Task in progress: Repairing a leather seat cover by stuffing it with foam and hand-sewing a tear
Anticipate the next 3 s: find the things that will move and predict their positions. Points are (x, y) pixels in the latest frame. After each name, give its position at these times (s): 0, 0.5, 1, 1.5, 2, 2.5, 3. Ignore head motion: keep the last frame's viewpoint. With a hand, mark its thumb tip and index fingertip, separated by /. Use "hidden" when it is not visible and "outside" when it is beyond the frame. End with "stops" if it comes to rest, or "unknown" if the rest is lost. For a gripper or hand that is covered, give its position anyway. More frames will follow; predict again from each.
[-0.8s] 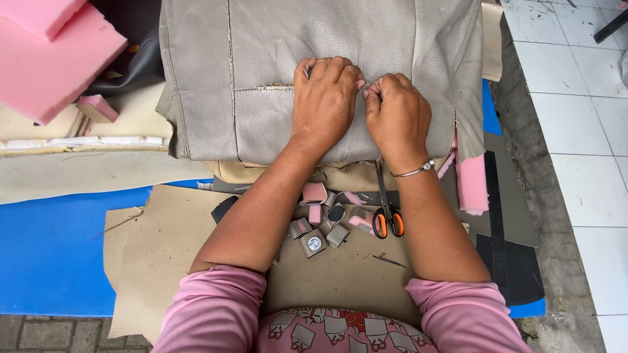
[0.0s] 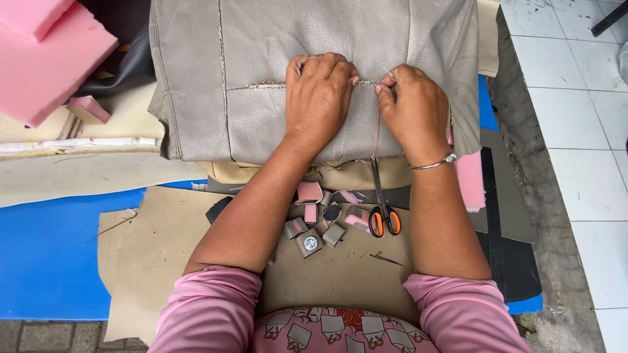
sewing needle with brown thread: (374, 83) (396, 60) (382, 63) (357, 57) (356, 73) (372, 74) (377, 77)
left hand: (356, 78)/(351, 74) (372, 81)/(369, 61) (371, 78)/(372, 77) (363, 72)/(366, 69) (357, 65)/(356, 60) (365, 78)/(370, 66) (361, 79)/(360, 76)
right hand: (380, 88)/(389, 85) (371, 75)/(378, 82) (380, 91)/(372, 78) (360, 95)/(359, 80) (359, 84)/(365, 78) (377, 73)/(375, 75) (382, 68)/(379, 68)

